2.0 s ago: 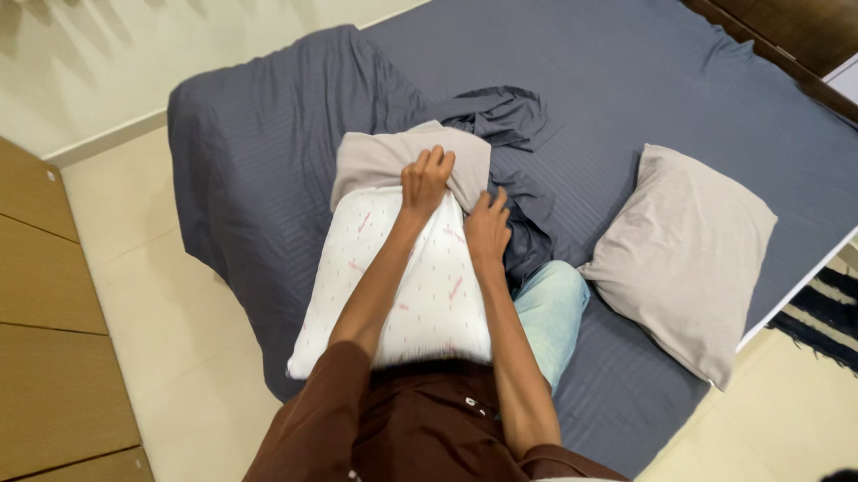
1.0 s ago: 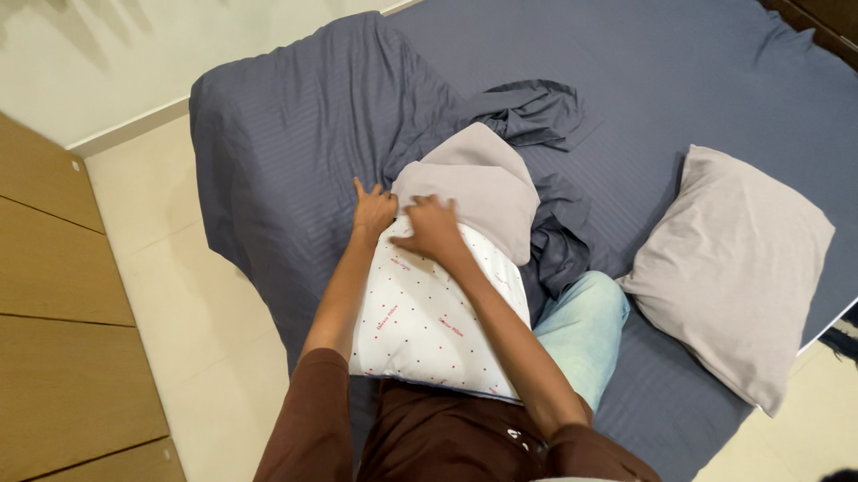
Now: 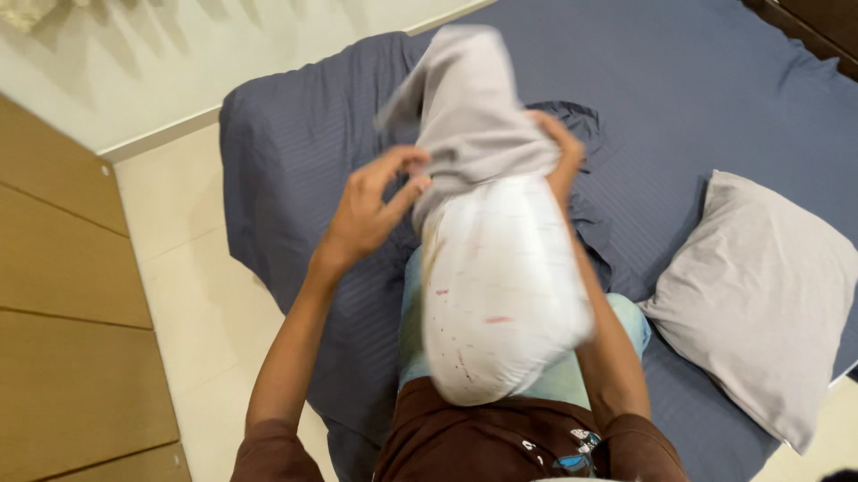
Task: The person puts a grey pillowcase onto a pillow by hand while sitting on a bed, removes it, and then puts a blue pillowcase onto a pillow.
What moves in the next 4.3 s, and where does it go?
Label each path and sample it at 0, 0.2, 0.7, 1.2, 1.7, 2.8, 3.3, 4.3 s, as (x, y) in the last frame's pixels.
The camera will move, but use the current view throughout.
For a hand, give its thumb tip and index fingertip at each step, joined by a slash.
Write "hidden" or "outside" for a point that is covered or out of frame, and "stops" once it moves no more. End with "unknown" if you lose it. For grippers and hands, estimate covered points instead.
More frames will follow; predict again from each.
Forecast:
white dotted pillow: (499, 274) (490, 298) (501, 308) (492, 290) (488, 292) (359, 273) (370, 298) (429, 268)
light grey pillowcase: (469, 120) (470, 127) (458, 198) (453, 191) (449, 189) (435, 191) (437, 204) (459, 192)
left hand: (429, 188)/(421, 157) (423, 212)/(409, 166) (434, 242)/(422, 225) (396, 239)/(392, 223) (401, 262)/(395, 252) (448, 273)/(448, 221) (423, 281)/(434, 254) (528, 240)/(534, 236)
right hand: (497, 170)/(497, 143) (545, 215)/(545, 194) (423, 299)/(435, 251) (417, 254)/(414, 225) (408, 241)/(399, 221) (462, 251)/(461, 242) (476, 262)/(476, 237) (519, 283)/(528, 257)

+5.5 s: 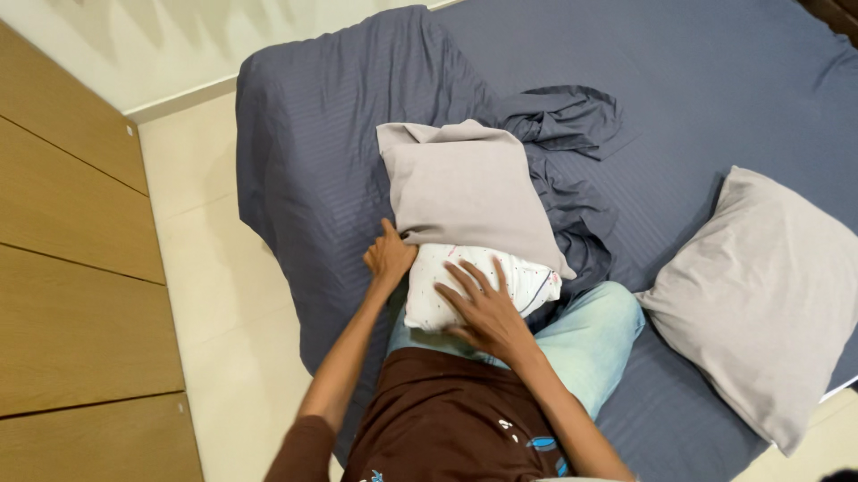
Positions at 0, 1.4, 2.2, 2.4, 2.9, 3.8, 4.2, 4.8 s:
white dotted pillow: (466, 274) (463, 267) hidden hidden hidden (442, 299) (429, 310) (435, 313)
light grey pillowcase: (464, 194) (442, 179) (463, 214) (461, 217) (458, 204) (461, 243) (452, 247) (444, 250)
left hand: (415, 239)/(383, 221) (397, 284)/(406, 272) (368, 297)/(386, 282) (366, 314)/(382, 308) (366, 245)/(368, 231) (388, 311)/(385, 279) (565, 329)/(552, 321) (553, 332)/(539, 329)
right hand: (449, 327)/(440, 280) (440, 208)/(438, 202) (533, 321)/(520, 307) (538, 323)/(524, 312) (554, 273)/(551, 240) (574, 305)/(578, 291) (568, 315)/(576, 307) (564, 320)/(569, 314)

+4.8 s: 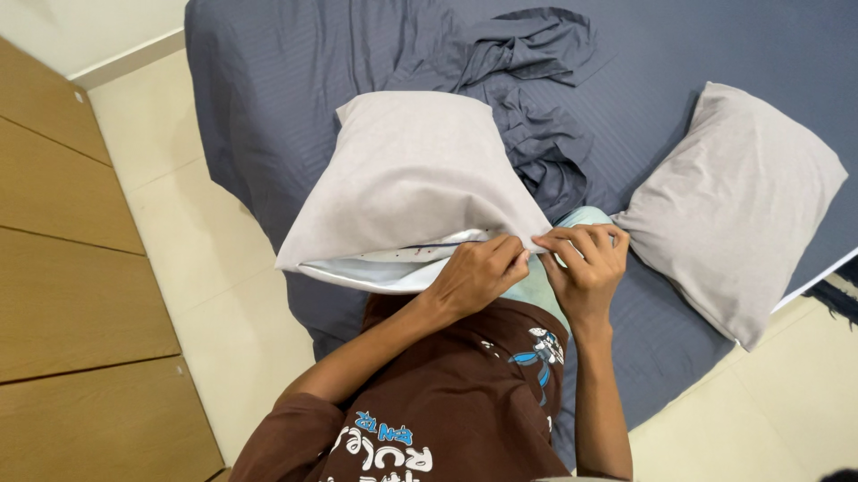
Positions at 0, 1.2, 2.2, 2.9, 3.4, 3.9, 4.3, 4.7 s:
white dotted pillow: (409, 252) (405, 269) (402, 270) hidden hidden hidden hidden hidden
light grey pillowcase: (413, 187) (422, 210) (415, 203) (441, 230) (437, 216) (426, 216) (429, 219) (438, 227)
left hand: (526, 259)/(512, 259) (545, 270)/(529, 261) (540, 272)/(534, 269) (309, 343)/(282, 346) (435, 128)/(423, 110) (421, 149)/(407, 130) stops
right hand: (537, 247)/(541, 240) (543, 266)/(546, 251) (561, 264)/(553, 252) (552, 348)/(546, 321) (445, 140)/(449, 117) (433, 153)/(439, 135) (453, 159)/(471, 144) (522, 170)/(550, 147)

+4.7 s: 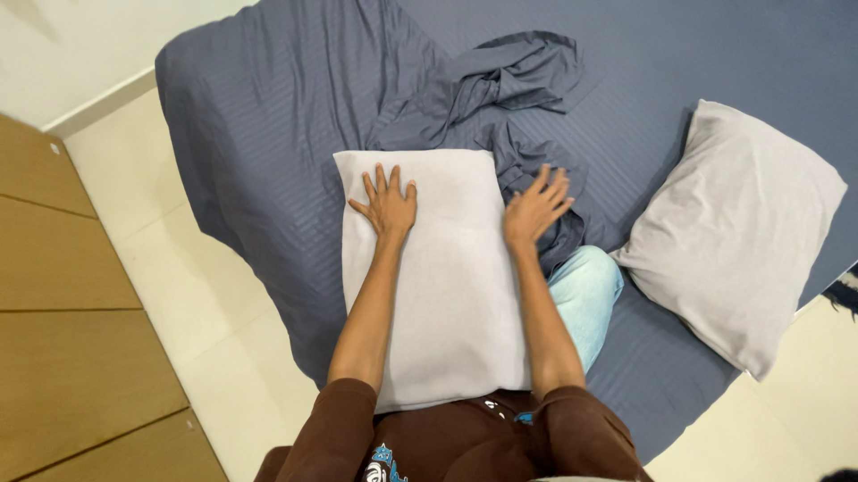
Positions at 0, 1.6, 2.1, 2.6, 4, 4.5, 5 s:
light grey pillowcase: (436, 274) (478, 376) stops
blue pillowcase with logo: (539, 185) hidden (647, 197) (407, 176) (416, 179) (411, 22) (418, 98)
left hand: (411, 184)/(394, 167) (564, 113)/(531, 3) (452, 57)/(492, 37) (316, 68)/(313, 57) (313, 149)/(321, 131) (278, 50)/(281, 29) (363, 134)/(367, 117)

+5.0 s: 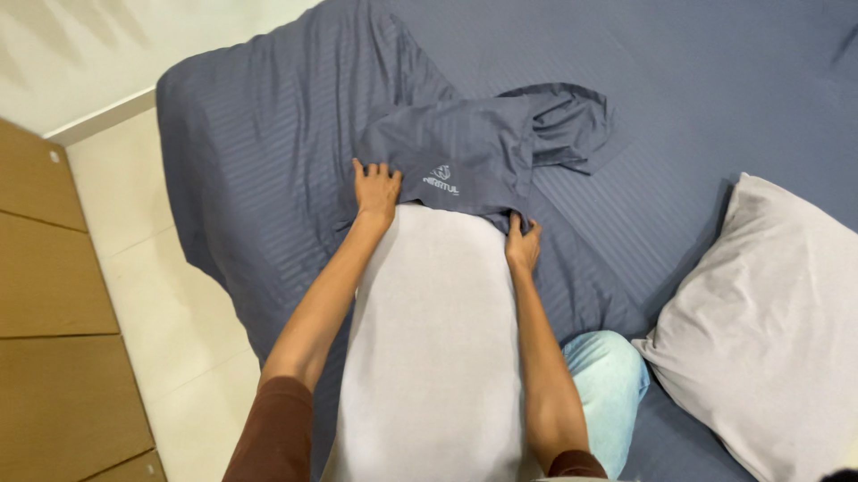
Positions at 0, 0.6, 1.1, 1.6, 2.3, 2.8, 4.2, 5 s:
light grey pillowcase: (433, 341) (438, 336) (417, 341) (413, 322) (413, 322) (429, 310) (437, 312) (434, 345)
blue pillowcase with logo: (449, 158) (432, 152) (448, 145) (435, 157) (432, 157) (427, 158) (408, 160) (423, 181)
left hand: (386, 188)/(393, 171) (476, 176)/(476, 180) (475, 182)/(483, 173) (424, 222)/(439, 209) (341, 202)/(335, 193) (315, 188)/(318, 179) (374, 274)/(375, 276) (471, 244)/(475, 225)
right hand: (513, 213)/(530, 221) (497, 262)/(512, 258) (443, 227)/(460, 205) (471, 224)/(485, 206) (429, 233)/(444, 206) (346, 230)/(351, 221) (396, 161)/(381, 149) (496, 258)/(496, 242)

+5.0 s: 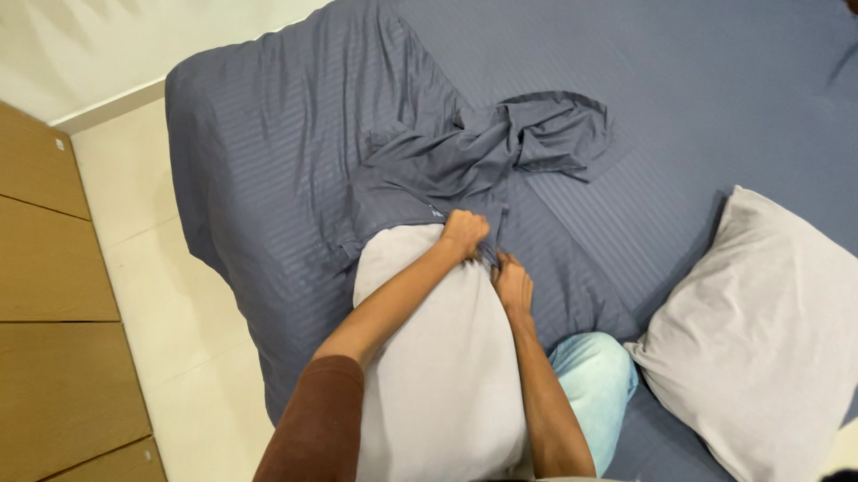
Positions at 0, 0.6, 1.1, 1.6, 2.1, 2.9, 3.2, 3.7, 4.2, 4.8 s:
light grey pillowcase: (436, 351) (460, 371) (456, 390) (462, 399) (449, 364) (435, 374) (439, 368) (452, 420) (449, 419) (443, 420)
blue pillowcase with logo: (429, 187) (468, 191) (449, 215) (452, 222) (457, 211) (450, 226) (458, 221) (421, 259) (396, 283) (465, 271)
left hand: (475, 251)/(479, 233) (529, 234)/(526, 237) (484, 262)/(488, 260) (491, 280)/(494, 279) (493, 246)/(495, 245) (378, 253)/(378, 218) (389, 259)/(401, 252) (379, 368)/(394, 353) (369, 401)/(382, 394) (409, 276)/(398, 277)
right hand: (499, 266)/(500, 250) (573, 283)/(574, 272) (521, 263)/(534, 236) (554, 260)/(553, 245) (514, 323)/(518, 324) (379, 295)/(393, 241) (420, 240)/(414, 208) (441, 319)/(425, 263) (478, 263)/(477, 258) (512, 311)/(520, 309)

